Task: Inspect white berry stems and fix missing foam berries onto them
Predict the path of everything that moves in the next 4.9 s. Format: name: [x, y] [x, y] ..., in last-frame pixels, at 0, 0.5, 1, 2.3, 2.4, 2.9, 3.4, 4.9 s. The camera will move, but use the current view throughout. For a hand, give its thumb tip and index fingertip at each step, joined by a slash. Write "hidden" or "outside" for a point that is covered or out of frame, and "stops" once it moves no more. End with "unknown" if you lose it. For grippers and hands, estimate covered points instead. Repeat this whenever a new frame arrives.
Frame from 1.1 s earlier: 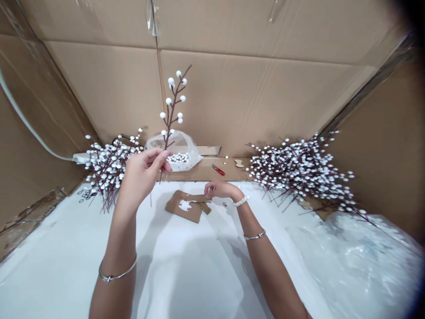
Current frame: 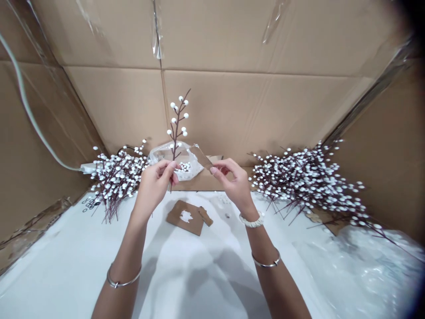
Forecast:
brown stem with white berries: [177, 135] [181, 135] [180, 135] [200, 146] [201, 146] [198, 143] [207, 147] [213, 152]
cardboard glue applicator strip: [201, 158] [199, 159] [206, 156] [221, 146] [222, 146] [224, 147] [239, 140] [254, 138]
left hand: [177, 163]/[181, 169] [179, 165]/[184, 170] [179, 164]/[182, 171] [189, 172]/[188, 180] [189, 172]/[188, 180] [186, 170]/[188, 178] [189, 173]/[188, 185] [190, 175]/[189, 187]
right hand: [213, 169]/[212, 168] [213, 170]/[211, 169] [217, 167]/[215, 166] [231, 160]/[229, 159] [231, 160]/[229, 158] [235, 160]/[232, 158] [245, 156]/[245, 154] [255, 153]/[256, 154]

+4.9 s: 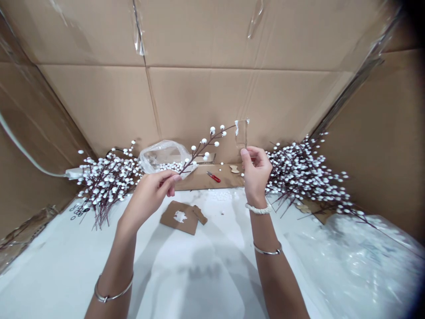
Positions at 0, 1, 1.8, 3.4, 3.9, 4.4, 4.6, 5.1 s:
brown stem with white berries: [201, 151] [196, 147] [179, 141] [213, 133] [233, 117] [233, 119] [224, 118] [190, 130]
cardboard glue applicator strip: [242, 135] [238, 136] [220, 146] [194, 211] stops
white foam berry: hidden hidden hidden hidden hidden hidden [173, 159] [165, 154]
left hand: [179, 176]/[179, 187] [176, 173]/[171, 189] [163, 169]/[166, 178] [172, 164]/[175, 170] unknown
right hand: [244, 150]/[244, 151] [242, 151]/[242, 151] [225, 157]/[224, 159] [200, 155]/[198, 156] [220, 145]/[215, 147] [222, 143]/[216, 146] [213, 146]/[208, 149] [186, 158]/[184, 163]

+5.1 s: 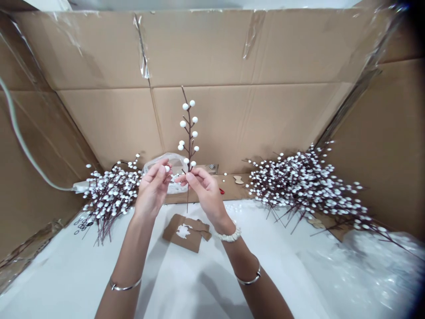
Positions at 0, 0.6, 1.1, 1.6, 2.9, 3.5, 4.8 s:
brown stem with white berries: [190, 146] [184, 153] [189, 154] [189, 153] [185, 150] [206, 147] [230, 156]
white foam berry: [167, 168] [176, 170] [180, 171] [182, 171] [183, 171] [198, 178] hidden
left hand: [167, 166]/[167, 159] [174, 169]/[175, 166] [179, 171]/[177, 168] [182, 173]/[179, 169] [183, 172]/[181, 169] [197, 185]/[198, 188] [183, 175]/[180, 174]
right hand: [187, 173]/[185, 178] [182, 178]/[183, 184] [186, 176]/[188, 183] [187, 176]/[190, 184] [187, 177]/[188, 180] [210, 163]/[201, 163] [228, 157]/[227, 161]

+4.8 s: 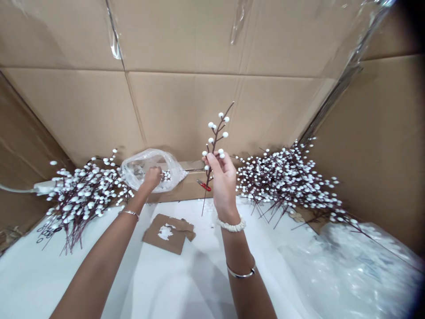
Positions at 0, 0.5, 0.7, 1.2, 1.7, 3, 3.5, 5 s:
brown stem with white berries: [212, 152] [180, 171] [173, 173] [167, 174] [167, 176] [168, 175] [168, 174] [182, 169]
white foam berry: hidden [150, 163] [145, 164] [153, 167] [154, 168] [157, 168] [158, 169] hidden
left hand: [167, 172]/[164, 172] [149, 166]/[148, 160] [145, 165]/[142, 158] [150, 165]/[152, 169] [153, 166]/[154, 168] [153, 167]/[155, 169] [155, 168]/[156, 169] [181, 202]/[184, 214]
right hand: [210, 154]/[210, 158] [174, 170]/[178, 174] [167, 175]/[168, 177] [160, 178]/[164, 181] [162, 179]/[168, 182] [162, 181]/[167, 182] [162, 180]/[165, 180] [179, 165]/[178, 166]

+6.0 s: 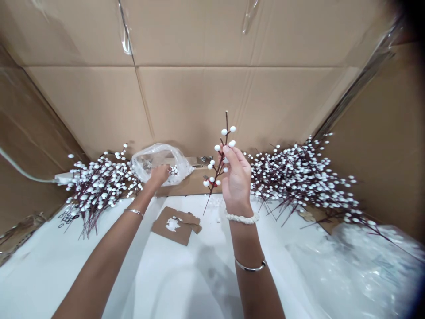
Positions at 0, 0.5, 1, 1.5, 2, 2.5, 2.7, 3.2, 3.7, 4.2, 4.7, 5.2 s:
brown stem with white berries: [220, 164] [219, 164] [189, 176] [187, 183] [187, 185] [186, 184] [186, 183] [187, 182] [187, 180] [188, 181] [187, 179] [192, 189]
white foam berry: hidden hidden [162, 153] [170, 156] [171, 158] [170, 159] [170, 159] [171, 159] [172, 159] [173, 160] [177, 154] hidden
left hand: [172, 170]/[170, 169] [176, 163]/[173, 163] [162, 155]/[159, 151] [169, 160]/[167, 155] [170, 162]/[167, 158] [171, 164]/[166, 159] [171, 164]/[166, 159] [171, 163]/[167, 159] [172, 163]/[167, 161] [173, 165]/[168, 161] [189, 178]/[189, 169] [193, 187]/[194, 188]
right hand: [225, 147]/[223, 146] [222, 146]/[219, 147] [184, 159]/[180, 162] [178, 163]/[177, 167] [178, 164]/[180, 170] [178, 165]/[178, 172] [178, 164]/[178, 171] [179, 164]/[179, 170] [179, 165]/[179, 169] [179, 164]/[179, 170] [183, 159]/[180, 159] [201, 156]/[195, 157]

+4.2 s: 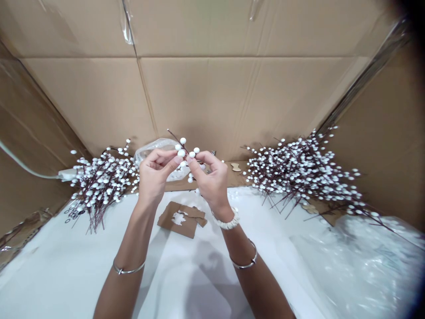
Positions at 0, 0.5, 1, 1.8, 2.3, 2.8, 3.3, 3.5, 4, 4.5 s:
brown stem with white berries: [197, 175] [195, 172] [201, 182] [231, 174] [214, 199] [199, 200] [200, 201] [201, 200] [201, 200] [200, 180]
white foam berry: hidden hidden hidden hidden [171, 148] [180, 152] [182, 152] [182, 152] [185, 153] [210, 137]
left hand: [182, 158]/[176, 155] [198, 171]/[197, 163] [202, 181]/[202, 181] [176, 163]/[173, 161] [171, 148]/[171, 145] [179, 151]/[179, 147] [182, 153]/[178, 149] [183, 153]/[178, 150] [186, 156]/[182, 153] [199, 173]/[198, 153]
right hand: [188, 157]/[188, 163] [192, 153]/[188, 152] [210, 149]/[204, 150] [239, 140]/[228, 145] [199, 156]/[198, 170] [189, 162]/[188, 178] [189, 160]/[187, 174] [189, 160]/[187, 174] [190, 159]/[188, 173] [212, 146]/[208, 159]

